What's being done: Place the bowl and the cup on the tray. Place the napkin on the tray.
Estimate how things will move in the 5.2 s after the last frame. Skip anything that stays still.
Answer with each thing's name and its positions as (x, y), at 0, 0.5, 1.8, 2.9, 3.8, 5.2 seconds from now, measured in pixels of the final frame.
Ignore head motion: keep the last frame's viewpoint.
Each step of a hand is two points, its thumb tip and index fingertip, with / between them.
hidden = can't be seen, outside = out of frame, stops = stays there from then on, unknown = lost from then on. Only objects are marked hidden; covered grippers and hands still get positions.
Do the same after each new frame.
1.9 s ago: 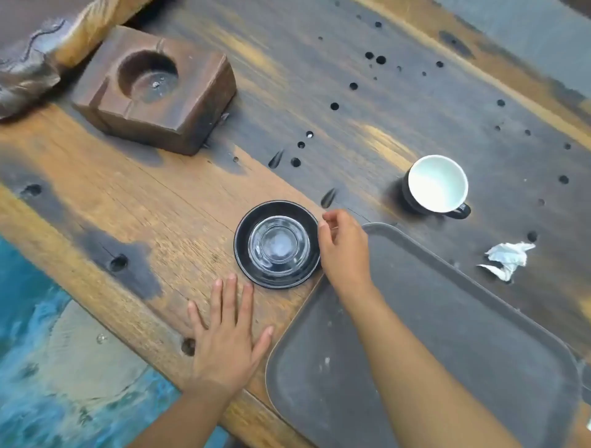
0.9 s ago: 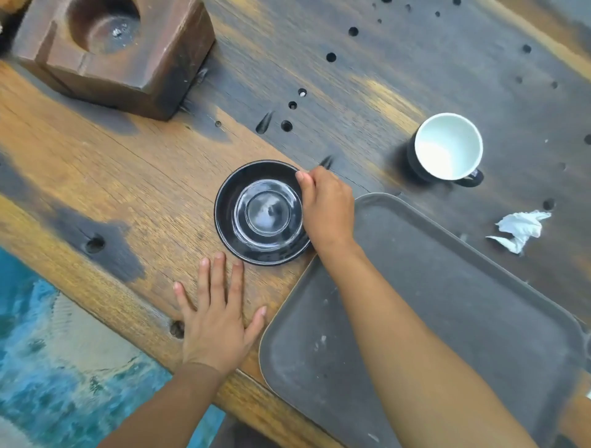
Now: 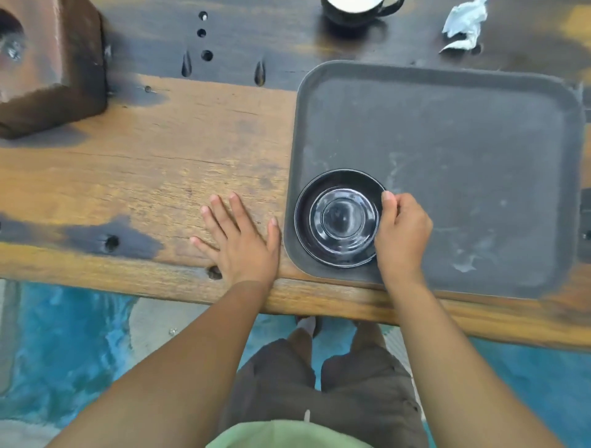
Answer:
black cup with white interior: (354, 6) (354, 6) outside (368, 2) (350, 108) (349, 107)
crumpled white tissue: (464, 23) (464, 23) (464, 23) (464, 23) (464, 23) (447, 27)
left hand: (270, 220)/(232, 197) (270, 221)/(233, 198) (269, 166)/(245, 143) stops
right hand: (392, 195)/(387, 215) (389, 203)/(387, 224) outside/(385, 8) (415, 11)/(419, 33) (386, 117)/(386, 128) (443, 17)/(456, 15)

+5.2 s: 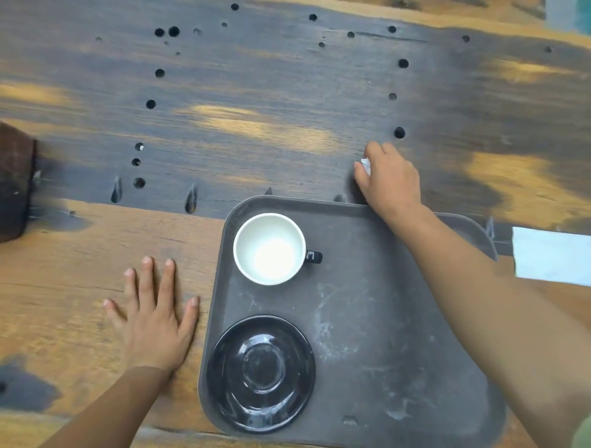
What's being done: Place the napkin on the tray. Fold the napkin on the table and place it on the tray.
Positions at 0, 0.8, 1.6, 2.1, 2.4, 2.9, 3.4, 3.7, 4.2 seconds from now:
crumpled white tissue: (367, 166) (347, 248) (359, 273) stops
left hand: (191, 299)/(169, 265) (190, 300)/(170, 265) (190, 303)/(171, 266) (174, 434)/(174, 409) outside outside outside (590, 331)/(588, 334) (565, 240)/(567, 227)
right hand: (360, 162)/(373, 159) (347, 248)/(358, 250) (341, 287)/(384, 241) outside outside outside outside outside outside

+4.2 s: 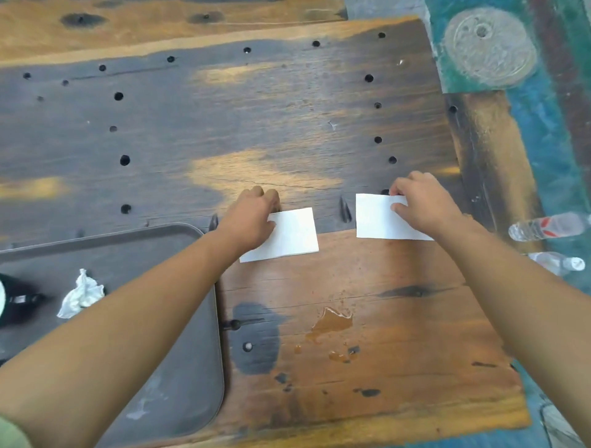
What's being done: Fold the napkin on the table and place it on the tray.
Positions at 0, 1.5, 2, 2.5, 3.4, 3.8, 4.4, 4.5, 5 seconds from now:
white paper napkin: (282, 235) (252, 281) (131, 415) (120, 406) (125, 374) (95, 373) hidden hidden hidden
white paper napkin: (392, 217) (392, 248) (275, 356) (179, 375) (122, 423) (128, 397) (144, 373) stops
left hand: (269, 220)/(274, 207) (232, 273)/(226, 286) (100, 407)/(109, 413) (101, 396)/(108, 398) (111, 363)/(131, 357) (72, 401)/(80, 400) (89, 382)/(79, 393) (91, 381)/(79, 393) (91, 378)/(86, 370)
right hand: (397, 203)/(396, 193) (408, 250)/(402, 248) (281, 356)/(274, 371) (184, 380)/(159, 399) (109, 421)/(96, 432) (104, 392)/(102, 385) (152, 344)/(155, 340) (157, 345)/(158, 342) (161, 349)/(161, 345)

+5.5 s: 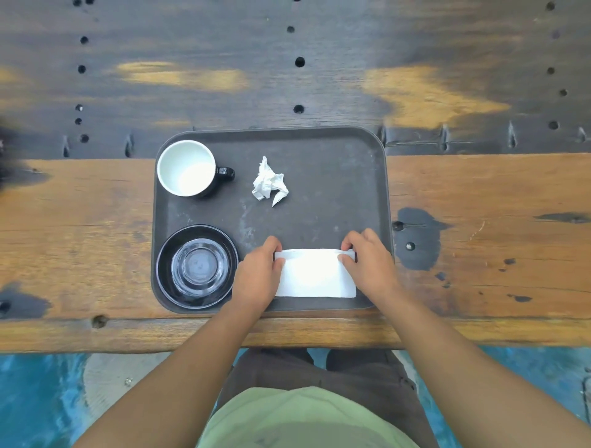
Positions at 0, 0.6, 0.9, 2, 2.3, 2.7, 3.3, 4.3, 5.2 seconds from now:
white paper napkin: (315, 273) (312, 272) (310, 270) (417, 230) (478, 202) (470, 245) (492, 204) (507, 202) (501, 237)
left hand: (277, 257)/(277, 254) (271, 268)/(271, 250) (274, 265)/(270, 249) (335, 230)/(330, 219) (360, 224)/(350, 196) stops
right hand: (342, 255)/(345, 252) (312, 286)/(318, 270) (313, 281)/(320, 282) (433, 230)/(433, 238) (502, 225)/(504, 229) (468, 263)/(473, 248) (456, 221)/(476, 193) (466, 220)/(496, 195) (463, 249)/(494, 228)

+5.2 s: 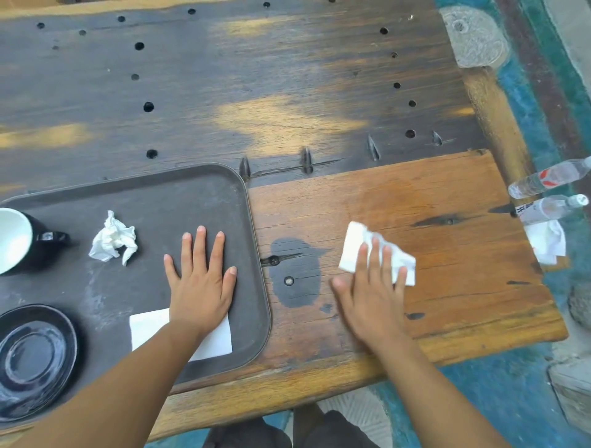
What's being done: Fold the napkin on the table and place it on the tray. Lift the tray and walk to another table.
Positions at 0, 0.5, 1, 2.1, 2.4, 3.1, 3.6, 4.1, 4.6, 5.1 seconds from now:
white paper napkin: (376, 254) (441, 223) (384, 286) (146, 296) (131, 292) (163, 218) (170, 208) (172, 208) (157, 208) (157, 208)
left hand: (229, 266)/(218, 236) (228, 265)/(217, 236) (227, 266)/(218, 234) (148, 311)/(163, 278) (129, 296)/(138, 263) (126, 305)/(137, 286) (123, 319)/(127, 276) (128, 321)/(134, 278) (14, 328)/(29, 317) outside
right hand: (340, 275)/(371, 245) (399, 235)/(432, 216) (357, 305)/(376, 274) (177, 295)/(156, 287) (164, 283)/(156, 281) (179, 215)/(178, 214) (182, 211)/(184, 209) (186, 212)/(184, 202) (211, 240)/(218, 233) (255, 252)/(262, 262)

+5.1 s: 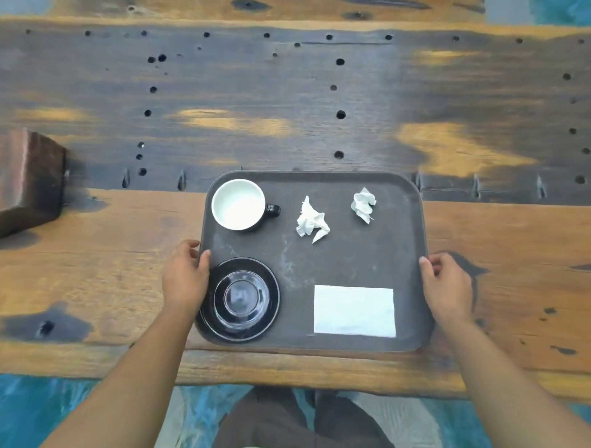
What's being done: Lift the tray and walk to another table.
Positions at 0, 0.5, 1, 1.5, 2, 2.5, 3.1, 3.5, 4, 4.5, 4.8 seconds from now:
black saucer-like bowl: (239, 298) (239, 298) (279, 294) outside outside outside outside outside outside outside outside
black cup with white interior: (239, 205) (239, 205) (351, 181) outside outside outside outside outside outside outside outside
crumpled white tissue: (312, 220) (312, 220) (424, 254) outside outside outside outside outside outside outside outside
white paper napkin: (355, 311) (355, 311) (402, 393) outside outside outside outside outside outside outside outside
white paper napkin: (364, 205) (364, 205) (503, 276) outside outside outside outside outside outside outside outside
dark gray serving tray: (314, 259) (318, 261) (387, 297) outside outside outside outside outside outside outside outside
left hand: (206, 250)/(199, 245) (209, 242)/(205, 250) (279, 202)/(267, 208) (550, 347)/(533, 348) outside outside outside outside outside outside outside
right hand: (426, 258)/(427, 268) (430, 256)/(439, 277) (539, 380)/(541, 417) outside outside outside outside outside outside outside outside

